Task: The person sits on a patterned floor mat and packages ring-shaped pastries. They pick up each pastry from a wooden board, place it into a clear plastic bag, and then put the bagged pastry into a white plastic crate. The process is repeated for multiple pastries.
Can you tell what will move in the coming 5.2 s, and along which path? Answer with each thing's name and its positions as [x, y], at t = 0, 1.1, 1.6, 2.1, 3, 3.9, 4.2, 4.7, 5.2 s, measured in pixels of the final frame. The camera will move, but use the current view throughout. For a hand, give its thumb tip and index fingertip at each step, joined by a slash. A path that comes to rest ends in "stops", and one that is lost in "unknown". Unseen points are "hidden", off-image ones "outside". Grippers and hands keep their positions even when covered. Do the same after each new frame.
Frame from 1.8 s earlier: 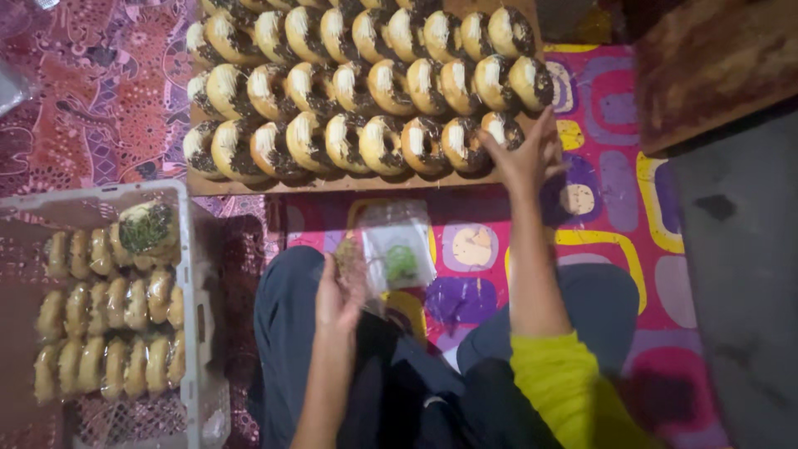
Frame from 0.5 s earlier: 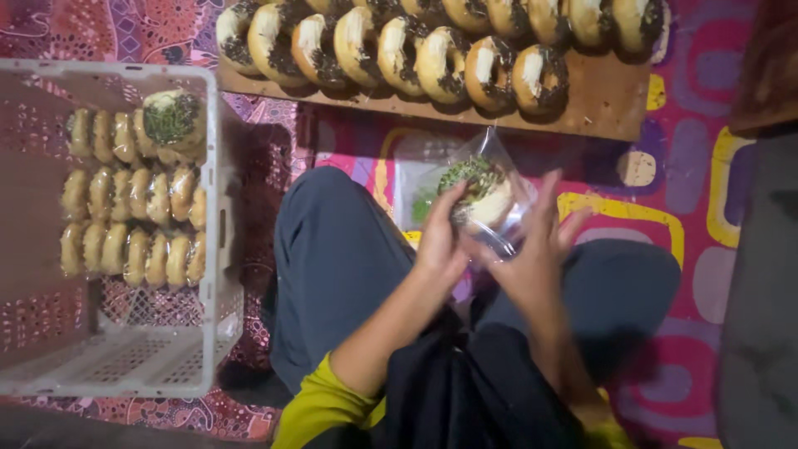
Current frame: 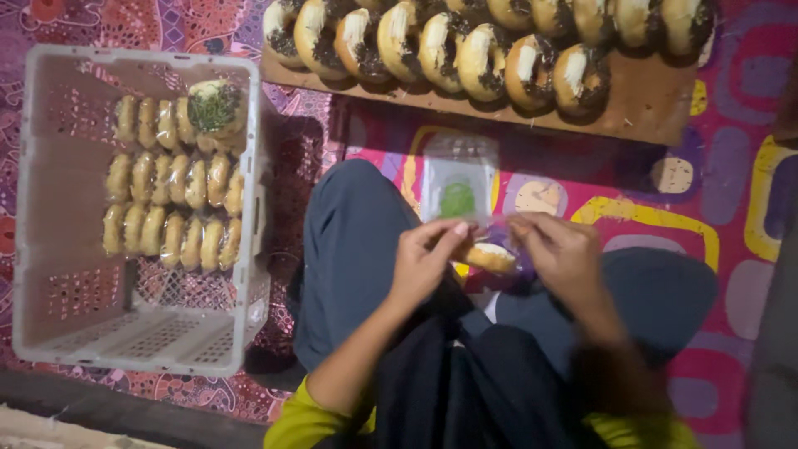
ring pastry with chocolate sprinkles and cream: [487, 256] [420, 269] [388, 229] [551, 183] [556, 166] stops
ring pastry with chocolate sprinkles and cream: [581, 80] [581, 80] [581, 80] [581, 80] [581, 80] [533, 206] [484, 201] [492, 217] [493, 296]
clear plastic bag with green print: [489, 249] [420, 265] [388, 232] [551, 186] [554, 169] stops
clear plastic bag with green print: hidden hidden hidden hidden [392, 169] [451, 173] [469, 180] [490, 214] [498, 288]
left hand: [463, 231]/[469, 221] [380, 241]/[390, 235] [362, 248]/[362, 242] [437, 213]/[429, 160] [378, 151]/[401, 148] [413, 161]/[431, 154] [459, 179]/[467, 169] [471, 209]/[462, 188] [479, 273]/[489, 265]
right hand: [520, 222]/[513, 209] [445, 227]/[438, 223] [422, 232]/[425, 217] [501, 167]/[521, 149] [567, 97]/[642, 71] [510, 223]/[616, 176] [476, 229]/[575, 161] [527, 213]/[524, 196] [562, 238]/[571, 236]

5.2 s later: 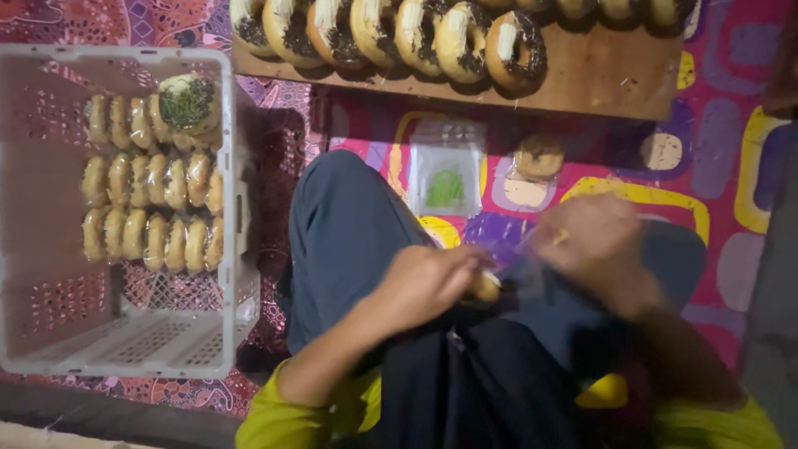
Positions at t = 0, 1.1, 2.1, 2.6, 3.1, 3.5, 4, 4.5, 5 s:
ring pastry with chocolate sprinkles and cream: [481, 286] [374, 211] [549, 156] stops
ring pastry with chocolate sprinkles and cream: [515, 51] [515, 51] [515, 51] [515, 51] [545, 67] [445, 181] [420, 170] [447, 294] [440, 321]
clear plastic bag with green print: [489, 277] [375, 214] [546, 159] stops
clear plastic bag with green print: hidden hidden [447, 180] [381, 150] [392, 155] [415, 155] [439, 162] [469, 277] [455, 315]
left hand: [464, 264]/[475, 255] [347, 234]/[345, 228] [431, 166]/[414, 128] [360, 134]/[386, 130] [354, 147]/[384, 139] [361, 155]/[379, 148] [436, 171]/[442, 164] [451, 245]/[462, 232] [470, 303]/[483, 290]
right hand: [549, 224]/[557, 221] [408, 211]/[413, 211] [431, 172]/[430, 169] [493, 86]/[564, 43] [524, 113]/[621, 81] [462, 211]/[559, 129] [454, 216]/[479, 164] [481, 227]/[475, 211] [514, 292]/[508, 239]

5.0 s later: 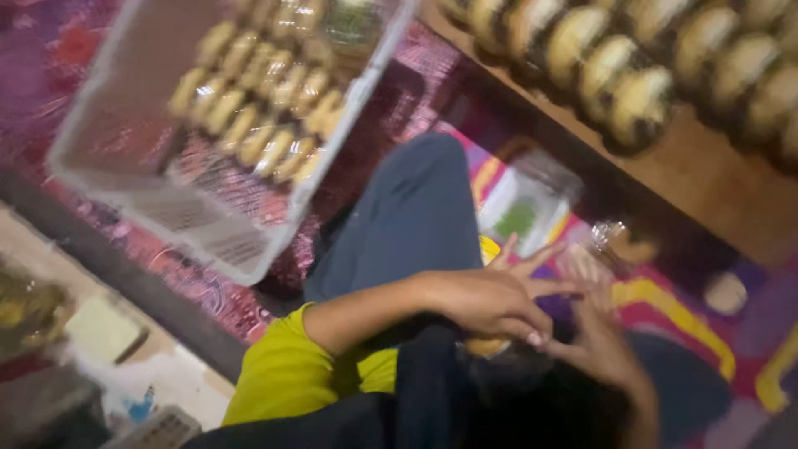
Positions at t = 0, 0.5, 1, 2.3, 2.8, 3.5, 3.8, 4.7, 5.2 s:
ring pastry with chocolate sprinkles and cream: hidden hidden hidden [230, 206] [240, 205] [256, 205] stops
ring pastry with chocolate sprinkles and cream: [630, 242] [630, 242] [630, 242] [246, 218] [262, 220] [270, 215] stops
ring pastry with chocolate sprinkles and cream: [489, 339] [468, 224] [511, 235] hidden hidden hidden hidden hidden hidden
ring pastry with chocolate sprinkles and cream: [640, 107] [640, 107] [640, 107] [640, 107] [640, 107] [640, 107] [640, 107] [686, 149] [679, 132]
clear plastic bag with green print: hidden hidden hidden [230, 206] [240, 205] [256, 205] stops
clear plastic bag with green print: [623, 242] [623, 242] [623, 242] [246, 218] [262, 220] [270, 215] stops
clear plastic bag with green print: [491, 339] [457, 226] [498, 237] hidden hidden hidden hidden hidden hidden
clear plastic bag with green print: hidden hidden hidden hidden hidden [515, 213] [512, 192] [520, 168] [507, 164]
left hand: [530, 336]/[545, 331] [427, 224]/[429, 219] [473, 242]/[473, 230] [247, 233]/[195, 175] [270, 176]/[266, 156] [500, 182]/[512, 143] [490, 144]/[498, 145] [491, 146]/[516, 142] [474, 144]/[497, 136]
right hand: [549, 344]/[564, 293] [504, 225]/[493, 220] [530, 254]/[533, 238] [609, 256]/[599, 237] [615, 251]/[611, 237] [505, 196]/[510, 192] [507, 230]/[518, 191] [629, 157]/[739, 201] [628, 142]/[741, 177]

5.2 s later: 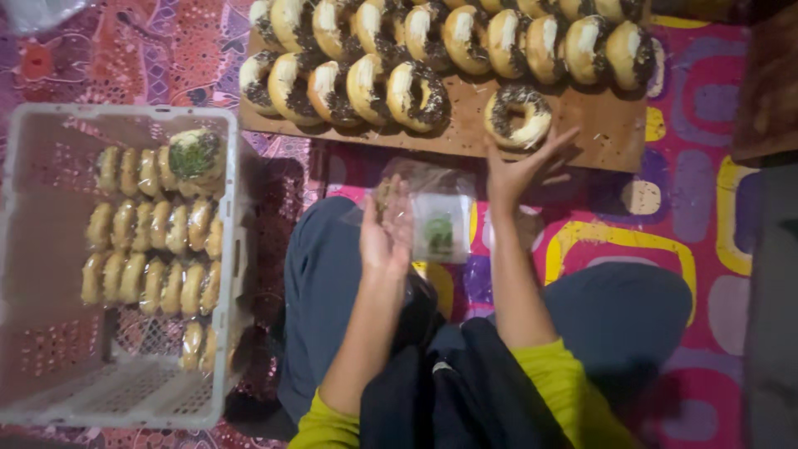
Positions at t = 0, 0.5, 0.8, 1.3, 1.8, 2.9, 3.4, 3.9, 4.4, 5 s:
ring pastry with chocolate sprinkles and cream: [517, 118] [469, 222] [463, 203] [499, 272] [455, 317] [422, 281] [367, 266] [528, 211] stops
ring pastry with chocolate sprinkles and cream: [418, 97] [418, 97] [418, 97] [418, 97] [418, 97] [418, 97] [418, 97] [418, 97] [418, 97] [436, 96]
clear plastic bag with green print: [401, 202] [453, 206] [468, 207] [499, 263] [466, 307] [421, 278] [367, 269] [527, 213] stops
clear plastic bag with green print: hidden hidden hidden hidden hidden hidden hidden hidden [442, 218] [359, 192]
left hand: [363, 199]/[382, 183] [426, 199]/[439, 191] [460, 210]/[470, 203] [464, 245]/[469, 233] [450, 284]/[458, 279] [377, 253]/[393, 246] [345, 285]/[343, 279] [424, 227]/[423, 188] [412, 202]/[393, 170] [321, 176]/[344, 166]
right hand: [489, 141]/[581, 134] [458, 252]/[556, 193] [462, 247]/[544, 185] [523, 237]/[516, 228] [544, 256]/[554, 251] [443, 248]/[432, 244] [404, 264]/[405, 252] [498, 205]/[516, 188] [436, 213]/[427, 206] [418, 132]/[487, 62]

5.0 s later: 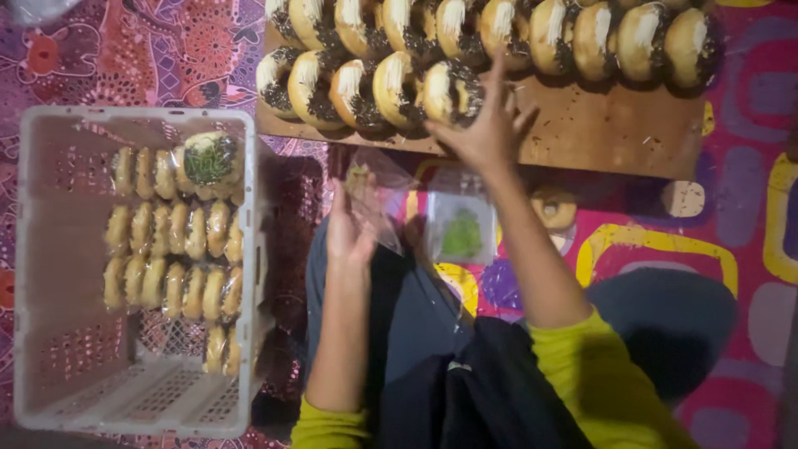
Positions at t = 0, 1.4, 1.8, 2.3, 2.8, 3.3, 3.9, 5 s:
ring pastry with chocolate sprinkles and cream: [453, 95] [492, 222] [521, 279] [497, 337] [498, 340] [477, 341] [375, 276] [561, 208]
clear plastic bag with green print: [372, 200] [503, 227] [522, 274] [512, 334] [510, 338] [477, 339] [377, 279] [558, 211]
left hand: [332, 185]/[355, 172] [496, 225]/[505, 213] [495, 267]/[491, 238] [483, 305]/[495, 297] [480, 333]/[487, 321] [446, 290]/[473, 273] [358, 293]/[357, 282] [431, 201]/[395, 169]
right hand: [434, 136]/[511, 57] [510, 260]/[589, 194] [545, 246]/[543, 233] [590, 277]/[596, 272] [584, 287]/[601, 265] [483, 323]/[471, 301] [417, 266]/[420, 255] [454, 230]/[445, 210]

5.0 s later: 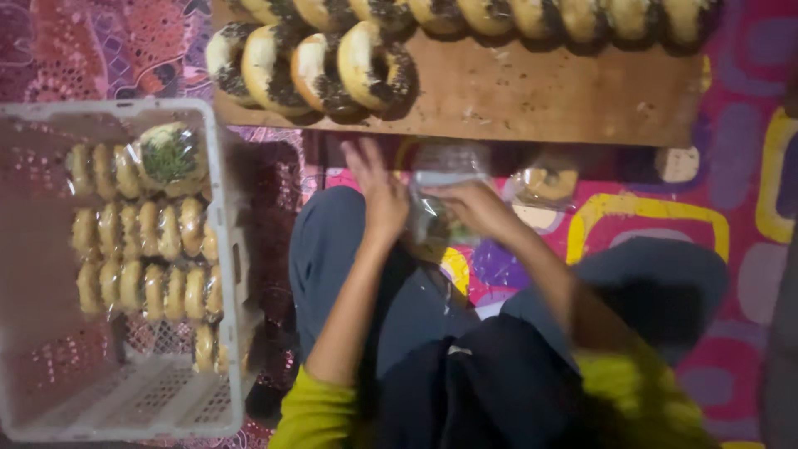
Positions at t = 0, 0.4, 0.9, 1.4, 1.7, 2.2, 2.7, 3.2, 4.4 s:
ring pastry with chocolate sprinkles and cream: [375, 67] [393, 68] [471, 90] [467, 228] [445, 206] [490, 261] [468, 321] [468, 309] [522, 186]
clear plastic bag with green print: [444, 210] [319, 201] [309, 213] [420, 192] [448, 206] [490, 256] [486, 312] [468, 307] [521, 190]
left hand: [412, 184]/[373, 151] [280, 198]/[303, 179] [268, 211]/[283, 195] [362, 190]/[391, 170] [431, 198]/[439, 185] [457, 246]/[461, 225] [455, 304]/[466, 285] [430, 285]/[461, 251] [518, 187]/[518, 179]
right hand: [437, 214]/[427, 193] [383, 122]/[439, 61] [462, 160]/[536, 96] [463, 260]/[566, 187] [451, 250]/[548, 180] [521, 231]/[513, 220] [576, 246]/[587, 236] [472, 313]/[458, 274] [542, 187]/[541, 180]

